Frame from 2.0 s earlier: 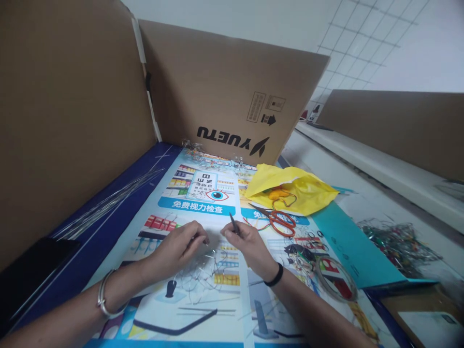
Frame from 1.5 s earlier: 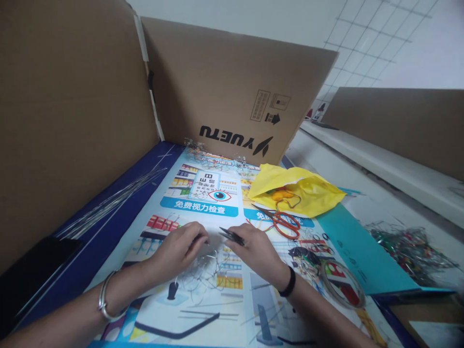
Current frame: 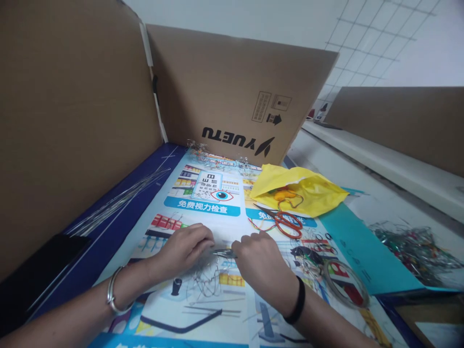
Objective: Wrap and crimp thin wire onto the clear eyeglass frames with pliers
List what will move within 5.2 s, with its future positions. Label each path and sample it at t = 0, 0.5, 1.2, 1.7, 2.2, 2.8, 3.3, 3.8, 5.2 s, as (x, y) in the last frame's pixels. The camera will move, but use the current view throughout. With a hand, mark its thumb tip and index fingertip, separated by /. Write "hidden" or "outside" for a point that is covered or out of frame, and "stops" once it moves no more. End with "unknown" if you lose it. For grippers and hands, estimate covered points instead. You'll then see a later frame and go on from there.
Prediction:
thin silver wire frame: (207, 274) (206, 267) (205, 266) (205, 266) (205, 265) (205, 265) (204, 269) (204, 263) (211, 261)
left hand: (210, 240)/(212, 246) (206, 234)/(208, 238) (206, 234)/(207, 238) (205, 235)/(206, 240) (204, 236)/(208, 241) (204, 232)/(210, 238) (206, 232)/(210, 239) (205, 238)/(207, 240) (205, 244)/(206, 247)
right hand: (242, 252)/(239, 259) (236, 250)/(235, 250) (236, 250)/(233, 251) (235, 252)/(233, 254) (236, 254)/(232, 253) (235, 249)/(235, 252) (232, 253)/(234, 256) (242, 252)/(238, 254) (241, 253)/(236, 255)

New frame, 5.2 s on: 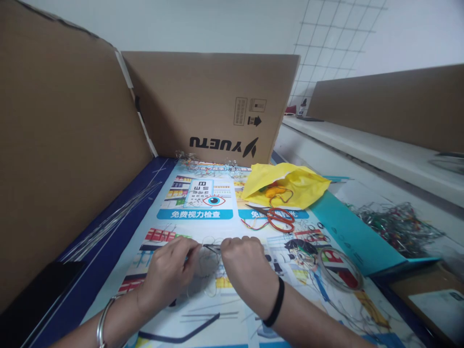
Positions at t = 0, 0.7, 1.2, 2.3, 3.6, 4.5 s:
yellow-handled pliers: (217, 248) (224, 251) (218, 261) (230, 231) stops
thin silver wire frame: (204, 266) (199, 273) (193, 286) (188, 259) (200, 268) (200, 272)
left hand: (196, 250)/(198, 253) (198, 240)/(199, 247) (200, 247)/(200, 255) (191, 229)/(190, 236) (196, 245)/(200, 248) (197, 250)/(197, 253)
right hand: (233, 254)/(229, 257) (230, 253)/(232, 256) (222, 263)/(224, 265) (225, 236)/(231, 227) (213, 243)/(218, 248) (215, 246)/(217, 247)

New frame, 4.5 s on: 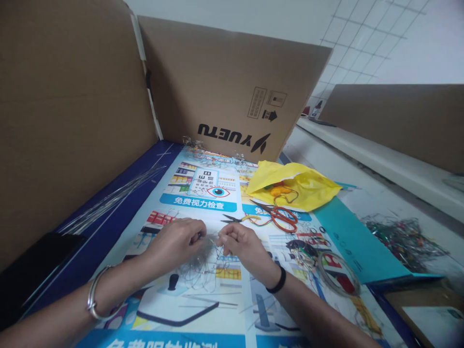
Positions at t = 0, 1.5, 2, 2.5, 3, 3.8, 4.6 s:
thin silver wire frame: (203, 261) (205, 263) (204, 258) (201, 265) (202, 260) (201, 255) (205, 250)
left hand: (201, 239)/(201, 242) (206, 245)/(210, 244) (203, 236)/(207, 242) (203, 241)/(207, 245) (204, 240)/(208, 247) (197, 237)/(201, 232) (199, 234)/(204, 229)
right hand: (221, 237)/(222, 238) (216, 242)/(211, 243) (222, 254)/(210, 240) (211, 254)/(211, 249) (212, 253)/(211, 251) (207, 251)/(202, 233) (211, 245)/(206, 236)

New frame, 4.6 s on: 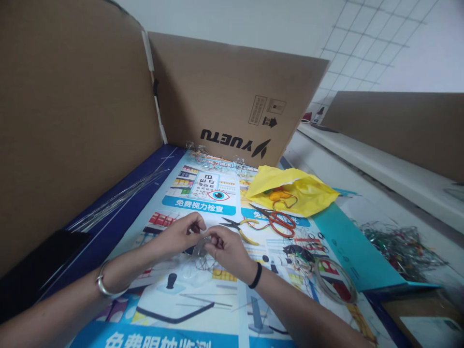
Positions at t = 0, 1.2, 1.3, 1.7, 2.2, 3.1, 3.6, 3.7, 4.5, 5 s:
thin silver wire frame: (203, 250) (209, 243) stops
left hand: (198, 235)/(203, 230) (195, 256)/(204, 249) (194, 253)/(202, 245) (197, 248)/(205, 244) (198, 247)/(204, 244) (197, 247)/(204, 244) (196, 247)/(204, 244) (196, 247)/(204, 244) (195, 248)/(201, 242) (195, 246)/(205, 240)
right hand: (209, 246)/(205, 237) (216, 237)/(216, 228) (216, 237)/(216, 227) (215, 240)/(213, 230) (214, 243)/(211, 231) (213, 246)/(210, 233) stops

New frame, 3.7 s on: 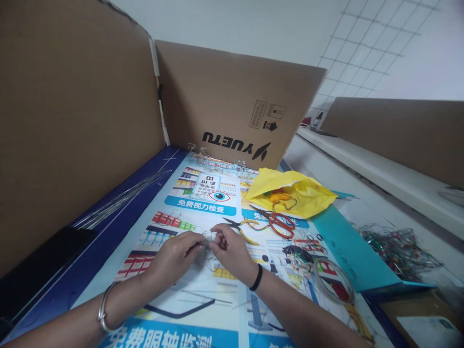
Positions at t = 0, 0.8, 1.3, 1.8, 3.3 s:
thin silver wire frame: (207, 246) (208, 243) (208, 244) (209, 238) (231, 188)
left hand: (197, 246)/(204, 243) (196, 247)/(202, 241) (196, 245)/(206, 240) (202, 244)/(212, 233) (230, 201)/(229, 185)
right hand: (213, 246)/(211, 233) (214, 245)/(211, 232) (213, 246)/(211, 234) (214, 246)/(211, 231) (234, 186)/(237, 184)

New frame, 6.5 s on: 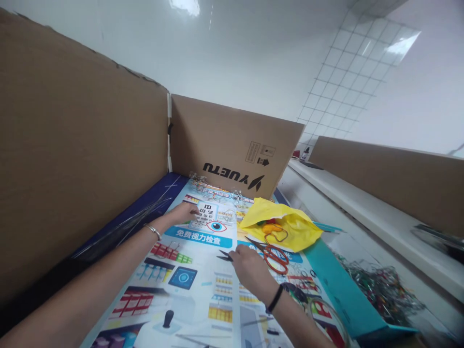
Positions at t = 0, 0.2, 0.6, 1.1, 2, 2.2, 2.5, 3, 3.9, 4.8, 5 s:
yellow-handled pliers: (231, 257) (231, 257) (231, 257) (231, 257) (231, 257) (231, 257) (231, 257) (231, 257) (239, 262) stops
small wire offcuts: hidden hidden hidden hidden hidden (209, 331) (215, 346) (173, 265) (47, 258) hidden hidden
left hand: (195, 217)/(198, 215) (198, 225)/(201, 221) (204, 225)/(204, 223) (211, 247)/(207, 250) (189, 274)/(187, 270) (203, 333)/(206, 326) outside (173, 265)/(174, 272) (45, 272)/(61, 268) outside (119, 341)/outside
right hand: (238, 260)/(233, 259) (238, 271)/(233, 272) (240, 280)/(240, 282) (234, 307)/(232, 309) (246, 317)/(241, 314) (235, 340)/(230, 339) outside (239, 276)/(240, 255) (239, 272)/(241, 263) (240, 270)/(239, 259) (240, 269)/(239, 259)

